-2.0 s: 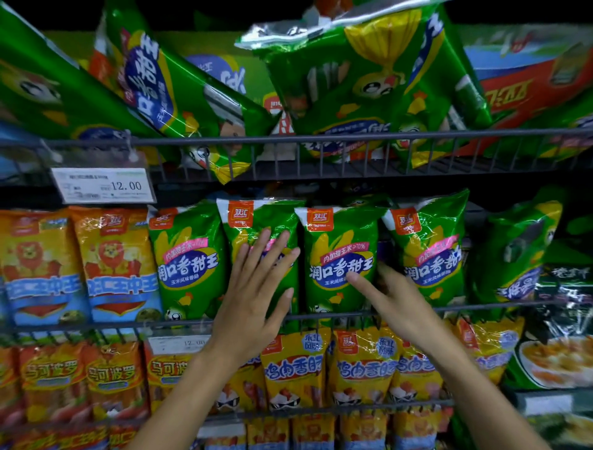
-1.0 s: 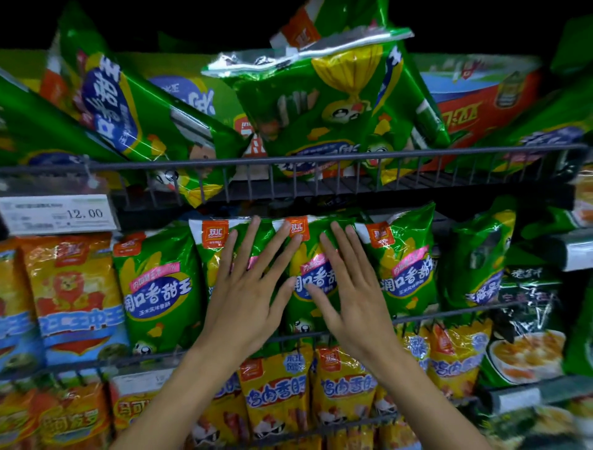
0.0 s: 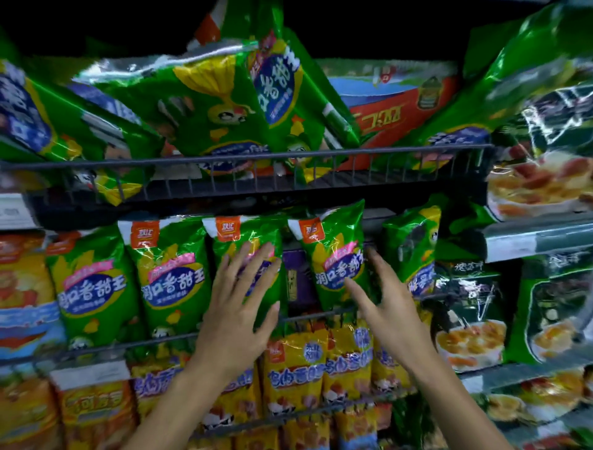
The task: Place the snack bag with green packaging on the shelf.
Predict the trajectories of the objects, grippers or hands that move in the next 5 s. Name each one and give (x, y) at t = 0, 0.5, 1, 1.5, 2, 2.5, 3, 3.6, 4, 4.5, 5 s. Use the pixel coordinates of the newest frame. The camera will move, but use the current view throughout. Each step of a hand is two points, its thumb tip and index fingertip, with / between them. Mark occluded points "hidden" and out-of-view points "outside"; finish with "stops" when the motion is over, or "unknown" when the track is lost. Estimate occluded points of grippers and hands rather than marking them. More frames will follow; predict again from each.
green corn sausage bag: (337, 260) (334, 262) (331, 255) (321, 263) stops
green corn sausage bag: (411, 253) (411, 253) (411, 253) (411, 253) (411, 253) (404, 256) (424, 251) (470, 249) (428, 236) (406, 242) (403, 249)
left hand: (280, 299)/(278, 256) (276, 297)/(277, 256) (283, 298)/(286, 254) (300, 291)/(304, 251) (401, 289)/(378, 242) (417, 268)/(384, 244) (429, 277)/(400, 267) (414, 296)/(362, 250) (415, 262)/(402, 231) (392, 262)/(391, 238) (402, 262)/(383, 218)
right hand: (345, 282)/(368, 246) (343, 272)/(356, 251) (335, 264)/(343, 264) (330, 284)/(341, 254) (442, 276)/(458, 245) (427, 286)/(434, 252) (447, 327)/(446, 296) (501, 259)/(498, 244) (467, 225)/(457, 205) (422, 259)/(417, 232) (412, 262)/(407, 242)

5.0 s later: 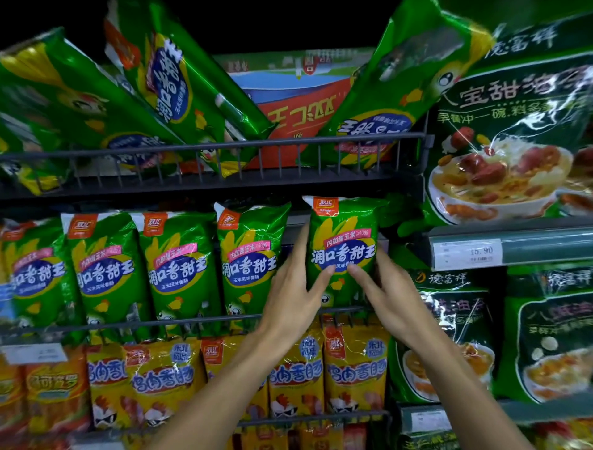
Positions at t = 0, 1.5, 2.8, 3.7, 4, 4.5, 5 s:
green corn sausage bag: (403, 88) (403, 88) (384, 81) outside outside outside (380, 26)
left hand: (335, 265)/(311, 216) (306, 265)/(315, 238) (377, 113)/(364, 85) (343, 105)/(351, 101) (337, 38)/outside outside (361, 61)/(358, 28)
right hand: (349, 267)/(350, 245) (338, 269)/(348, 223) (410, 125)/(435, 57) outside outside outside (410, 64)/(414, 40)

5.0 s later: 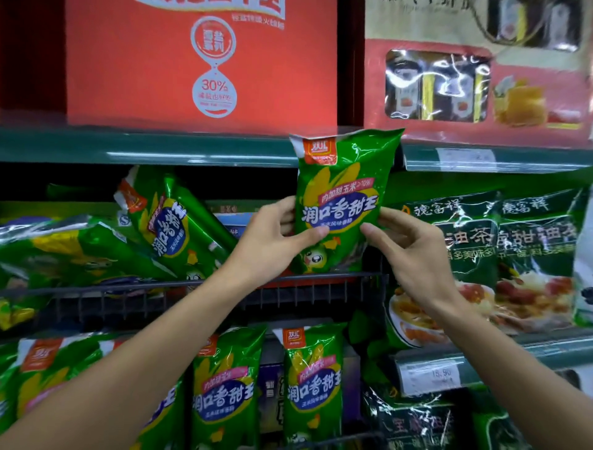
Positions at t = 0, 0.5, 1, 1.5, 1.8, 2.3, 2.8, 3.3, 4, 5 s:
green corn sausage bag: (341, 204) (335, 230) (333, 231) (325, 234) (322, 232) (329, 233) stops
green corn sausage bag: (174, 230) (174, 230) (174, 230) (174, 230) (174, 230) (174, 230) (174, 230) (174, 230) (250, 234) (256, 235)
left hand: (329, 230)/(325, 205) (323, 239)/(305, 243) (320, 235)/(304, 243) (308, 241)/(284, 231) (322, 241)/(333, 201) (311, 253)/(317, 206) (326, 261)/(338, 224) (241, 286)/(248, 248) (221, 268)/(206, 216) (245, 251)/(219, 198)
right hand: (365, 230)/(365, 211) (364, 254)/(375, 204) (350, 259)/(358, 219) (343, 258)/(351, 217) (332, 249)/(338, 206) (345, 263)/(357, 224) (339, 275)/(348, 231) (281, 268)/(286, 230) (268, 249)/(280, 255) (298, 255)/(289, 227)

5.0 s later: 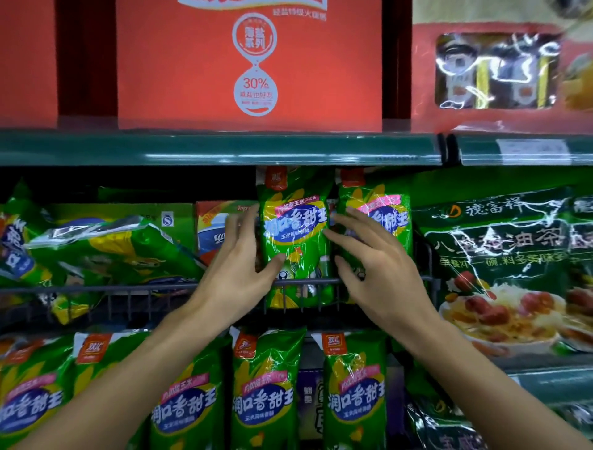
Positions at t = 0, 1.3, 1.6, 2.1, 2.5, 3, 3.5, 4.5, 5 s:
green corn sausage bag: (120, 255) (120, 255) (143, 255) (67, 200) (131, 212) (160, 165) (207, 223) (228, 235) (232, 238)
left hand: (286, 252)/(259, 197) (106, 315)/(117, 287) (102, 288)/(88, 240) (18, 221)/outside (22, 241)/(63, 216) (24, 231)/(44, 165) (178, 260)/(178, 230) (202, 225)/(194, 214) (209, 241)/(193, 221)
right hand: (340, 257)/(331, 227) (207, 296)/(211, 237) (171, 285)/(187, 233) (157, 274)/(216, 213) (96, 264)/(147, 242) (137, 196)/(171, 170) (195, 234)/(224, 209) (239, 265)/(262, 221) (245, 269)/(265, 222)

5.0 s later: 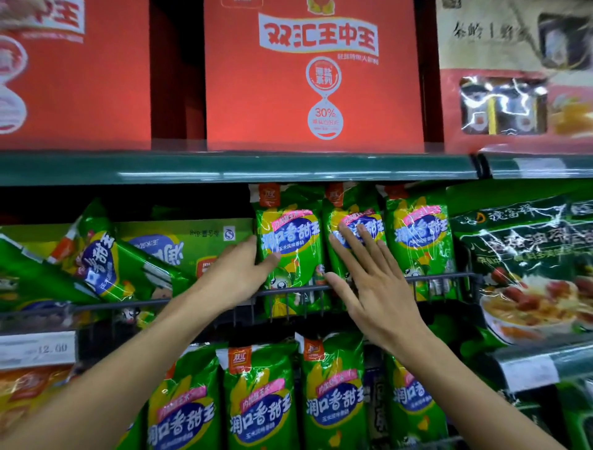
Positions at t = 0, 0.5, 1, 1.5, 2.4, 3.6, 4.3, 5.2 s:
green corn sausage bag: (116, 266) (116, 266) (116, 266) (128, 257) (188, 255) (207, 247) (209, 256) (208, 253)
left hand: (278, 251)/(252, 235) (288, 271)/(302, 235) (151, 306)/(159, 274) (106, 326)/(126, 297) (176, 270)/(179, 250) (186, 233)/(178, 236) (217, 264)/(223, 223) (122, 315)/(143, 295)
right hand: (330, 271)/(334, 231) (323, 267)/(325, 233) (197, 266)/(202, 227) (144, 275)/(169, 244) (194, 248)/(201, 249) (258, 264)/(269, 225) (257, 265)/(269, 225) (215, 283)/(221, 255)

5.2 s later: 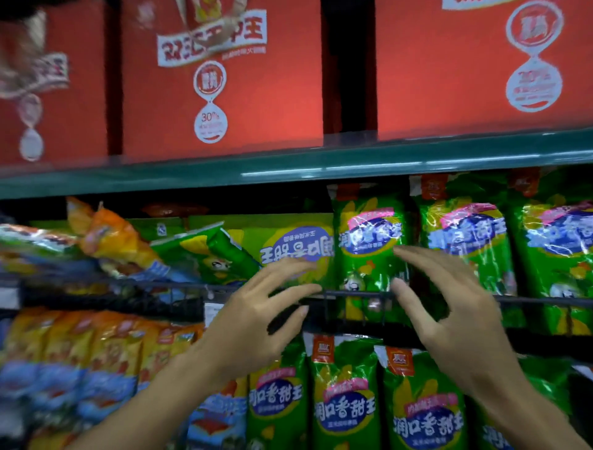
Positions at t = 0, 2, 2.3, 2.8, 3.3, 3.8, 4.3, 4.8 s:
green corn sausage bag: (208, 258) (239, 227) (266, 244) (283, 251) (290, 250) (289, 250) (296, 250) (296, 250)
left hand: (309, 301)/(320, 285) (205, 200)/(198, 170) (239, 229)/(245, 205) (270, 254)/(266, 230) (271, 251)/(267, 226) (278, 238)/(275, 203) (277, 260)/(268, 238) (277, 262)/(269, 236)
right hand: (395, 281)/(395, 251) (273, 247)/(279, 203) (289, 263)/(303, 225) (287, 258)/(295, 217) (270, 232)/(293, 207) (277, 243)/(303, 207) (332, 279)/(348, 236) (334, 280)/(352, 237)

